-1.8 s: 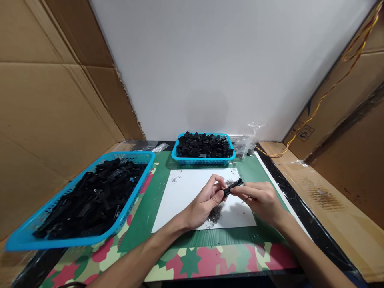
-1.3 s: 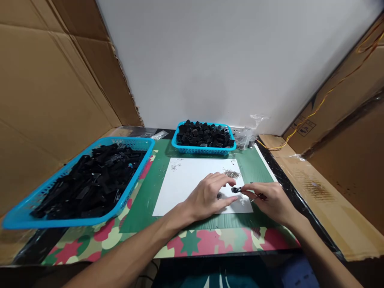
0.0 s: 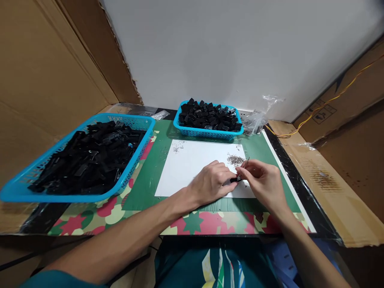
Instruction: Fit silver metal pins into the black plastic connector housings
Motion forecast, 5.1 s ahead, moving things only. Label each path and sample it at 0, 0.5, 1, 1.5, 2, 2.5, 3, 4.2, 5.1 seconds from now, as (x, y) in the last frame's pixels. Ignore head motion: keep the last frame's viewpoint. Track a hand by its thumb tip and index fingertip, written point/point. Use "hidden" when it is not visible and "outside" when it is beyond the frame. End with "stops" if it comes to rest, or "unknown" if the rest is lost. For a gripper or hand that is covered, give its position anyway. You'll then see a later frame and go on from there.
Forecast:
black plastic connector housing: (235, 179) (237, 177) (196, 127) (210, 99) hidden hidden hidden hidden hidden
black plastic connector housing: hidden hidden hidden hidden hidden hidden hidden (223, 151) (232, 164)
thin metal push tool: (245, 162) (248, 163) (254, 137) (248, 144) (245, 144) hidden hidden hidden hidden
left hand: (236, 183)/(234, 182) (235, 179)/(235, 179) (200, 129)/(199, 128) (218, 97)/(216, 96) (219, 112)/(219, 110) (147, 105)/(151, 107) (116, 146)/(105, 147) (227, 148)/(219, 143) (229, 160)/(228, 160)
right hand: (238, 168)/(240, 173) (243, 164)/(243, 166) (256, 141)/(253, 140) (251, 148)/(244, 148) (248, 149)/(241, 150) (251, 152)/(244, 154) (248, 154)/(241, 157) (245, 155)/(243, 159) (234, 156)/(234, 158)

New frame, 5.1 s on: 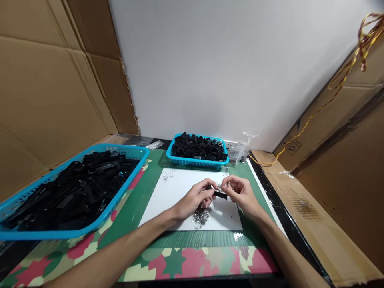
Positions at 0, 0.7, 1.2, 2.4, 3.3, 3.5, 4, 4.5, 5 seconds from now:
black plastic connector housing: (220, 194) (219, 197) (222, 200) (220, 206) (222, 198) (222, 202) (223, 207) stops
thin metal push tool: hidden hidden hidden hidden (242, 197) (241, 201) (239, 203) (239, 207) (239, 207)
left hand: (217, 190)/(216, 190) (220, 190)/(218, 195) (221, 193)/(221, 194) (224, 202)/(220, 205) (222, 200)/(227, 192) (222, 205)/(226, 201) (227, 212)/(227, 207) (228, 217)/(228, 214) (227, 219)/(226, 215)
right hand: (221, 186)/(222, 188) (220, 192)/(220, 192) (221, 192)/(222, 193) (223, 198)/(223, 202) (238, 197)/(240, 202) (236, 202)/(235, 207) (235, 203)/(235, 211) (234, 205)/(235, 213) (236, 207)/(234, 209)

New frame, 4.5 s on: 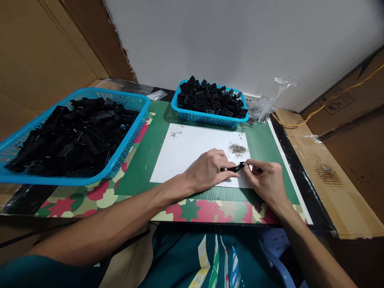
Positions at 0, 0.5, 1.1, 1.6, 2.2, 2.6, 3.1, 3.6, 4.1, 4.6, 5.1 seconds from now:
black plastic connector housing: (235, 168) (235, 168) (237, 168) (237, 167) (214, 131) (214, 132) (217, 136) (222, 144) (230, 139) (230, 132) (232, 134)
thin metal push tool: (250, 166) (250, 167) (258, 155) (256, 155) hidden hidden hidden hidden (232, 150) (235, 152) (231, 157)
left hand: (238, 175)/(238, 172) (238, 177)/(236, 173) (238, 174)/(232, 174) (237, 173)/(237, 174) (216, 134)/(216, 131) (218, 134)/(218, 132) (222, 142)/(223, 138) (226, 144)/(224, 150) (225, 141)/(228, 148) (228, 143)/(226, 129) (228, 144)/(230, 132)
right hand: (245, 164)/(244, 172) (248, 167)/(243, 168) (251, 153)/(251, 160) (247, 156)/(246, 163) (226, 166)/(223, 167) (228, 162)/(227, 167) (234, 156)/(233, 158) (226, 147)/(227, 148) (235, 147)/(230, 149) (236, 147)/(231, 150) (236, 149)/(229, 153)

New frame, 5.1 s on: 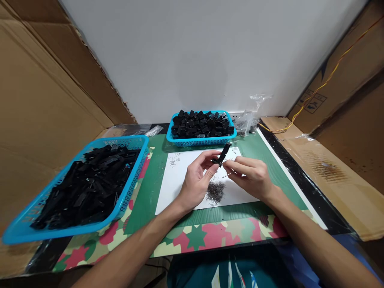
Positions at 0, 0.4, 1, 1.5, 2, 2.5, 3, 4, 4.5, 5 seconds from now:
black plastic connector housing: (223, 155) (224, 157) (231, 176) (234, 183) (233, 183) (236, 184) (245, 196) stops
thin metal push tool: (227, 175) hidden hidden hidden hidden hidden hidden (250, 167) stops
left hand: (221, 165)/(221, 153) (221, 164)/(219, 159) (232, 177)/(233, 176) (234, 186)/(234, 183) (234, 186)/(235, 185) (234, 187)/(234, 184) (240, 196)/(241, 192) (239, 186)/(238, 181) stops
right hand: (230, 167)/(225, 172) (228, 166)/(222, 168) (241, 176)/(236, 180) (247, 174)/(236, 173) (243, 180)/(236, 181) (251, 163)/(250, 166) (243, 177)/(244, 179) (237, 186)/(241, 183) (236, 187)/(238, 184) (235, 186)/(237, 183)

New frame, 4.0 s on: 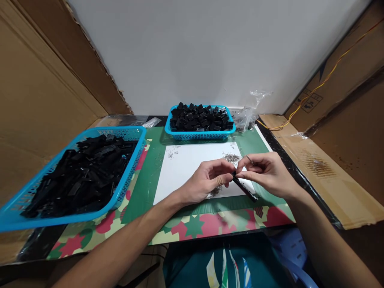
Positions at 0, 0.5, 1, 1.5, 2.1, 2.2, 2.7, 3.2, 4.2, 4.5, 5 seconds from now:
black plastic connector housing: (242, 185) (242, 187) (242, 186) (242, 187) (232, 177) (231, 176) (226, 177) (229, 176) (193, 112) hidden hidden
thin metal push tool: (249, 160) (249, 161) (249, 162) (249, 165) (243, 164) (242, 164) (238, 163) (237, 165) (256, 162) (251, 163) (244, 166)
left hand: (238, 177)/(236, 173) (239, 178)/(236, 177) (239, 177)/(235, 175) (238, 179)/(237, 174) (233, 180)/(234, 175) (232, 181)/(233, 175) (231, 180)/(231, 179) (230, 179)/(231, 180) (199, 114)/(199, 111) (193, 118)/(194, 113) (105, 159)/(102, 156)
right hand: (236, 178)/(239, 175) (234, 178)/(236, 176) (234, 177)/(235, 176) (237, 176)/(234, 177) (241, 160)/(233, 162) (239, 159)/(235, 161) (230, 167)/(235, 168) (232, 169)/(233, 172) (253, 165)/(250, 166) (251, 167)/(247, 166) (246, 174)/(241, 171)

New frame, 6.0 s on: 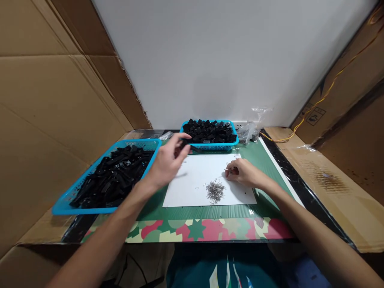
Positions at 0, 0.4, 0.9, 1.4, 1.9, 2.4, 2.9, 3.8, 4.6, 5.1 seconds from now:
black plastic connector housing: (182, 146) (224, 169) (225, 180) (225, 181) (226, 185) (226, 186) (228, 184) (232, 183) (232, 182) (219, 166)
thin metal push tool: hidden hidden hidden hidden hidden hidden hidden (243, 172) (243, 173) (254, 157)
left hand: (189, 147)/(191, 139) (221, 169)/(226, 165) (220, 175)/(229, 172) (217, 177)/(230, 175) (216, 182)/(232, 182) (216, 182)/(233, 182) (220, 183)/(233, 182) (227, 188)/(234, 184) (227, 185)/(235, 183) (218, 169)/(220, 164)
right hand: (231, 177)/(228, 179) (240, 172)/(244, 173) (235, 187)/(238, 189) (236, 188)/(234, 193) (234, 190)/(232, 196) (237, 193)/(235, 200) (239, 191)/(237, 189) (240, 169)/(244, 174) (239, 173)/(244, 179) (253, 157)/(250, 161)

